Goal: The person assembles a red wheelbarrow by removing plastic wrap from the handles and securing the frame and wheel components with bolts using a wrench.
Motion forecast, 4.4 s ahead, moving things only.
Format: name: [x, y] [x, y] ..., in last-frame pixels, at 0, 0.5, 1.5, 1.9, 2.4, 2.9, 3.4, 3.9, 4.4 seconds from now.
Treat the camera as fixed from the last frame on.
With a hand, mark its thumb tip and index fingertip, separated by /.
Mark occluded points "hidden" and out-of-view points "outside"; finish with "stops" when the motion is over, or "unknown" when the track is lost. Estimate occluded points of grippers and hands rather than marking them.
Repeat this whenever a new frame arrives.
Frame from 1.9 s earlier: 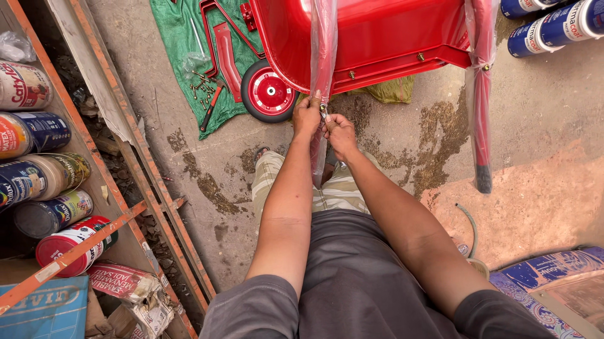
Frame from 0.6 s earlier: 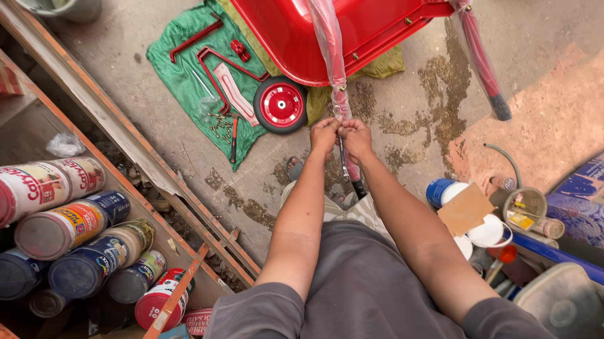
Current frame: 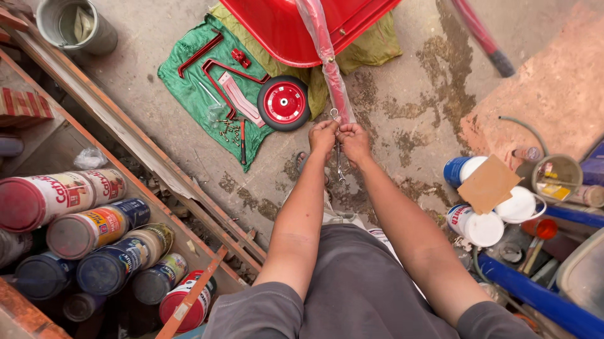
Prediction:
silver ring wrench: [338, 147] [341, 158] [453, 117] [479, 90] [475, 3] outside outside outside outside
left hand: [342, 121]/[341, 123] [347, 136]/[344, 139] [455, 101]/[453, 107] [476, 72]/[473, 78] outside outside outside outside outside
right hand: [333, 131]/[338, 128] [344, 137]/[344, 141] [453, 104]/[449, 108] [475, 66]/[471, 70] outside outside outside outside outside

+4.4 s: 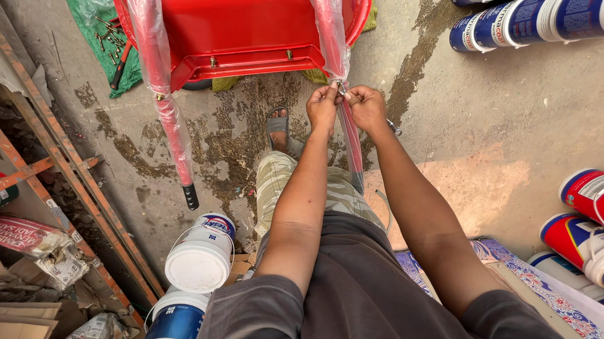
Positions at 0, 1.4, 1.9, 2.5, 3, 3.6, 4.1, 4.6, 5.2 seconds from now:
silver ring wrench: [369, 109] [359, 111] [390, 78] [385, 92] [376, 96] [389, 89] [389, 60] [359, 112] [388, 59]
left hand: [337, 83]/[337, 88] [332, 70]/[341, 73] [335, 71]/[344, 68] [333, 68]/[344, 71] [332, 65]/[341, 65] [336, 68]/[344, 67] [338, 69]/[343, 65] [335, 69]/[339, 78] [339, 71]/[341, 65]
right hand: [344, 95]/[342, 97] [344, 98]/[343, 101] [358, 93]/[350, 96] [350, 94]/[351, 98] [347, 93]/[344, 100] [349, 94]/[350, 99] [355, 88]/[355, 93] [342, 99]/[339, 101] [358, 87]/[358, 93]

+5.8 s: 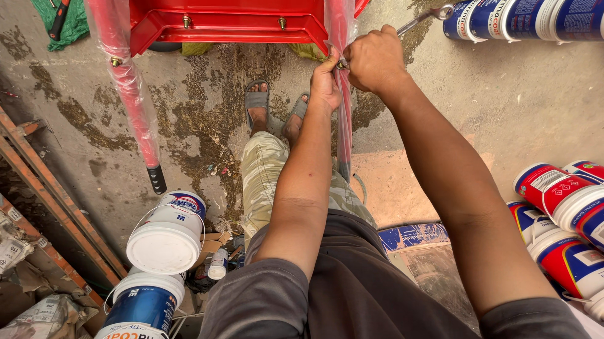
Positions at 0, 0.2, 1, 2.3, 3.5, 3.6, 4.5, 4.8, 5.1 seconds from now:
silver ring wrench: [396, 35] [397, 65] [395, 72] [397, 49] [400, 50] [395, 42] [397, 71] [398, 38] [361, 96]
right hand: [360, 68]/[360, 74] [362, 74]/[352, 81] [355, 75]/[351, 76] [365, 75]/[357, 81] [366, 79]/[359, 78] [359, 73]/[353, 72] [358, 76]/[354, 82] [363, 70]/[362, 75] [345, 79]/[343, 82]

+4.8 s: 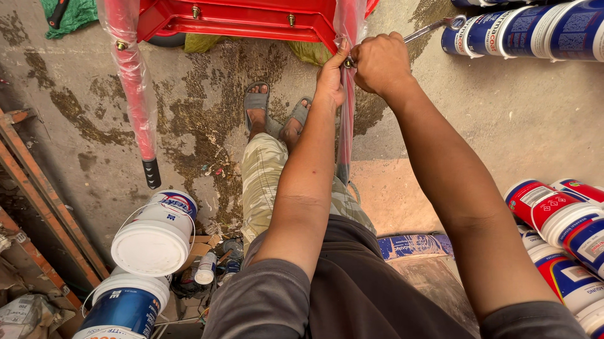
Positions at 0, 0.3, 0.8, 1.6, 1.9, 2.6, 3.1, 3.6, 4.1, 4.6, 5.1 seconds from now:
silver ring wrench: [404, 40] [365, 95] [408, 56] [394, 86] [405, 41] [369, 97] [403, 74] [407, 64] [392, 81] [360, 96] [403, 71]
left hand: [350, 40]/[353, 38] [349, 40]/[351, 43] [352, 41]/[351, 37] [350, 40]/[350, 33] [350, 38]/[355, 36] [348, 40]/[351, 40] [350, 40]/[351, 33] [349, 39]/[352, 34] [344, 36]/[350, 35] [345, 37]/[345, 48] [349, 36]/[355, 39]
right hand: [367, 71]/[367, 76] [349, 78]/[347, 81] [369, 76]/[360, 78] [361, 81]/[361, 86] [367, 70]/[367, 75] [350, 82]/[349, 86] [361, 75]/[359, 79] [360, 75]/[364, 79] [355, 73]/[360, 81] [344, 79]/[344, 86] [361, 74]/[363, 81]

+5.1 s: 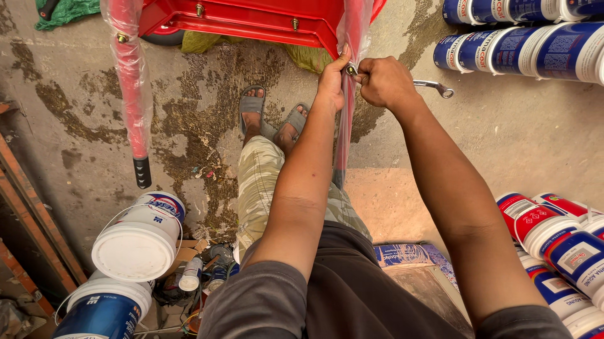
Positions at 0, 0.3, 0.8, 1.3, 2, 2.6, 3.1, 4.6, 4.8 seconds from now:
silver ring wrench: [404, 81] [386, 94] [369, 101] [410, 53] [367, 101] [411, 55] [408, 44] [368, 104] [368, 104]
left hand: [353, 44]/[358, 47] [352, 42]/[356, 45] [354, 46]/[357, 42] [357, 46]/[362, 50] [357, 42]/[353, 62] [356, 47]/[359, 50] [357, 45]/[359, 54] [354, 47]/[354, 53] [352, 50]/[352, 59]
right hand: [363, 82]/[364, 88] [352, 80]/[359, 89] [352, 88]/[354, 96] [364, 77]/[363, 81] [350, 80]/[348, 87] [368, 82]/[367, 83] [365, 77]/[371, 78] [351, 89]/[351, 99] [351, 89]/[352, 99]

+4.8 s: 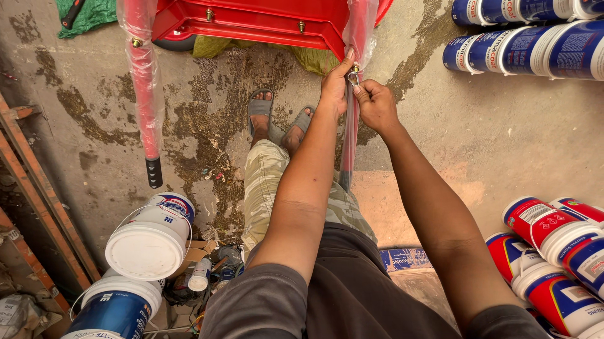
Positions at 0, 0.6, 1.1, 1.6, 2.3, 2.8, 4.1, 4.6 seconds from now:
silver ring wrench: [373, 105] [416, 59] [415, 46] [379, 97] [419, 58] [396, 91] [337, 103] [307, 102]
left hand: [356, 52]/[357, 61] [360, 48]/[364, 46] [357, 45]/[365, 49] [355, 48]/[359, 54] [357, 40]/[364, 41] [355, 42]/[356, 40] [328, 71]/[324, 70] [291, 70]/[288, 70]
right hand: [356, 91]/[357, 100] [364, 81]/[372, 86] [367, 78]/[377, 82] [357, 81]/[364, 94] [372, 78]/[375, 84] [360, 83]/[370, 93] [327, 85]/[319, 91] [299, 82]/[292, 88]

